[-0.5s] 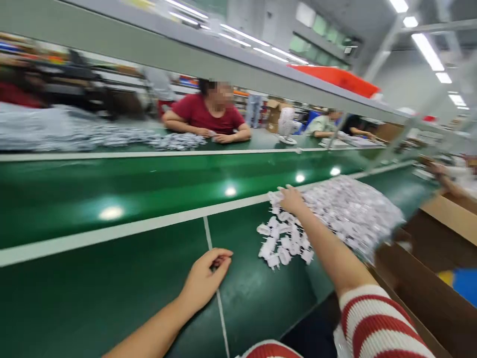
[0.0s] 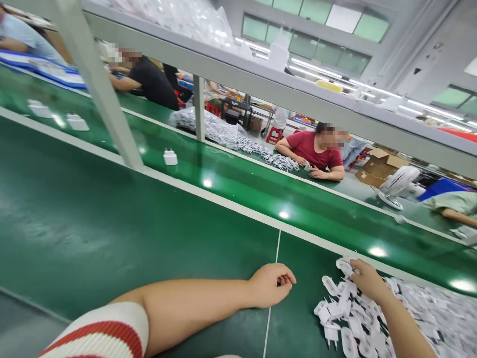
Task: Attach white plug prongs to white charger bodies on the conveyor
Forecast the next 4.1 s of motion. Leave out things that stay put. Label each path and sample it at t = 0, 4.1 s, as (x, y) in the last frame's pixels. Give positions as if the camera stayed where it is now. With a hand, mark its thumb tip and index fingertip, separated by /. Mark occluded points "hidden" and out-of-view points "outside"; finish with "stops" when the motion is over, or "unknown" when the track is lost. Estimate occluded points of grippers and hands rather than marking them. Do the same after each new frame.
white two-prong plug cap: (345, 266) (291, 278)
right hand: (348, 270)/(341, 262) (299, 275)/(294, 266)

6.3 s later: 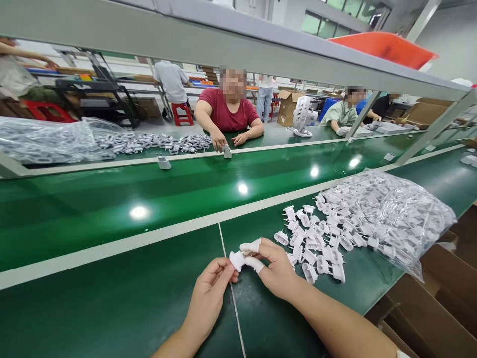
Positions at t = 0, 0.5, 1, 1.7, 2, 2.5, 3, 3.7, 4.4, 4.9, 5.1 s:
white two-prong plug cap: (237, 261) (236, 256) (233, 256) (227, 258) (223, 261) (226, 260) (235, 260) (237, 264) (240, 267) (244, 267) (244, 267)
left hand: (233, 263)/(235, 269) (231, 263)/(234, 269) (232, 262)/(231, 268) (224, 259)/(224, 267) (223, 260)/(219, 265) (225, 260)/(221, 265) (236, 264)/(231, 269) (237, 258)/(234, 252) (240, 266)/(242, 264) stops
right hand: (248, 259)/(238, 250) (246, 258)/(243, 238) (246, 256)/(244, 236) (260, 235)/(242, 234) (267, 242)/(237, 247) (262, 247)/(253, 233) (245, 258)/(243, 252) (247, 259)/(247, 251) (253, 264)/(243, 266) stops

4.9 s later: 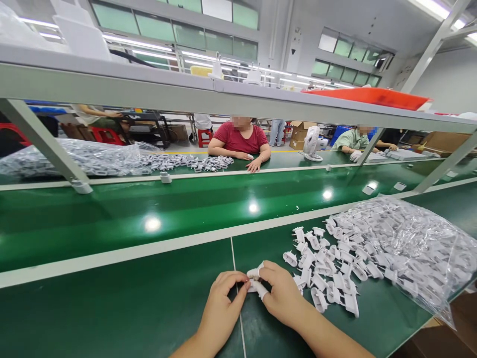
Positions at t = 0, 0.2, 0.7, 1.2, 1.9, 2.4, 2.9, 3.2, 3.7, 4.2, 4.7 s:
white two-prong plug cap: (251, 284) (252, 284) (248, 274) (247, 280) (253, 289) (253, 291) (267, 261) (265, 262) (267, 260) (275, 266) (247, 281)
left hand: (247, 281)/(249, 282) (247, 282)/(249, 282) (248, 282)/(246, 269) (251, 286)/(250, 273) (251, 294)/(250, 298) (248, 293)/(250, 305) (250, 291)/(252, 298) (249, 291)/(251, 296) (240, 288)/(241, 269) (244, 292)/(250, 277) (245, 291)/(245, 283)
right hand: (261, 283)/(251, 285) (260, 284)/(249, 284) (258, 280)/(249, 281) (254, 278)/(251, 280) (252, 276)/(256, 274) (252, 277)/(255, 275) (276, 251)/(276, 251) (274, 251)/(273, 253) (274, 254)/(271, 254) (270, 262)/(267, 259) (256, 277)/(253, 277)

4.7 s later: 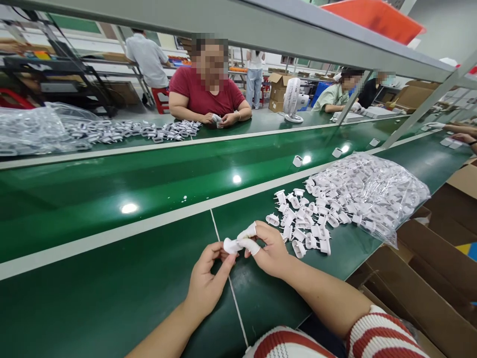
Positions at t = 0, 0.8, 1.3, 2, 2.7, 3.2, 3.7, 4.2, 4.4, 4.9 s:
white two-prong plug cap: (231, 246) (235, 242) (299, 222) (322, 218) (311, 209) (223, 252) (194, 269) (190, 270) (186, 273) (186, 271)
white charger body: (297, 161) (297, 161) (297, 161) (297, 161) (257, 197) (225, 253) (213, 258) (208, 260) (207, 260) (204, 261)
left hand: (231, 254)/(230, 247) (230, 249)/(231, 249) (231, 241)/(217, 229) (274, 179)/(257, 166) (256, 197)/(246, 185) (240, 253)/(231, 228) (236, 249)/(233, 243) (235, 249)/(231, 244) stops
right hand: (239, 241)/(236, 242) (233, 246)/(235, 233) (259, 219)/(257, 214) (271, 221)/(275, 213) (270, 205)/(275, 196) (240, 230)/(241, 212) (233, 244)/(218, 238) (232, 244)/(220, 240) stops

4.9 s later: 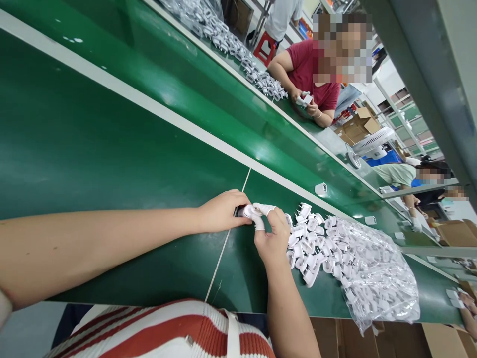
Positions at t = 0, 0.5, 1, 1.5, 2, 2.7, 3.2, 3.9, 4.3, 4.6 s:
white two-prong plug cap: (250, 211) (248, 212) (248, 214) (271, 205) (266, 135) (238, 116) stops
white charger body: (241, 211) (239, 211) (240, 214) (267, 210) (259, 138) (172, 82) stops
white two-prong plug cap: hidden hidden hidden hidden (321, 233) (353, 249) (328, 247) (281, 230) (270, 221) (267, 220)
white charger body: (320, 189) (320, 189) (320, 189) (320, 189) (320, 189) (262, 179) (247, 208) stops
left hand: (255, 220)/(249, 214) (253, 223)/(250, 214) (253, 224)/(249, 215) (260, 205)/(257, 194) (260, 144)/(250, 116) (277, 194)/(280, 185) (259, 228)/(260, 215) (260, 219)/(257, 214) stops
right hand: (259, 214)/(253, 207) (264, 218)/(253, 213) (266, 220)/(254, 214) (289, 220)/(289, 207) (288, 217)/(293, 207) (293, 213)/(286, 201) (280, 208)/(280, 205) (270, 213)/(262, 201) (270, 216)/(255, 210) (267, 216)/(255, 214)

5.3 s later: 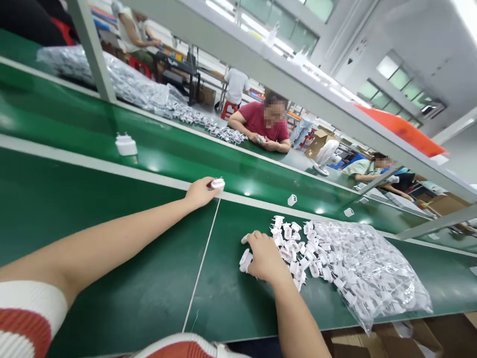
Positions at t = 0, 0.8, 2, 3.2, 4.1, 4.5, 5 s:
white two-prong plug cap: (218, 182) (212, 168) (212, 168) hidden hidden hidden hidden
white charger body: (217, 187) (213, 173) (213, 173) (213, 173) (213, 173) (213, 173) hidden
white two-prong plug cap: (246, 260) (262, 222) (248, 224) (228, 232) (230, 232) (232, 228) (231, 216)
white charger body: (292, 200) (292, 200) (229, 230) (219, 232) (221, 232) (219, 228) (223, 225)
left hand: (221, 189)/(219, 184) (269, 200)/(266, 186) (237, 243)/(238, 229) (234, 242)/(231, 237) (236, 241)/(234, 236) (236, 235)/(235, 233) (234, 236)/(236, 233)
right hand: (252, 262)/(245, 244) (260, 226)/(263, 216) (249, 226)/(248, 217) (239, 233)/(229, 232) (233, 231)/(234, 224) (232, 231)/(236, 218) (236, 237)/(239, 220)

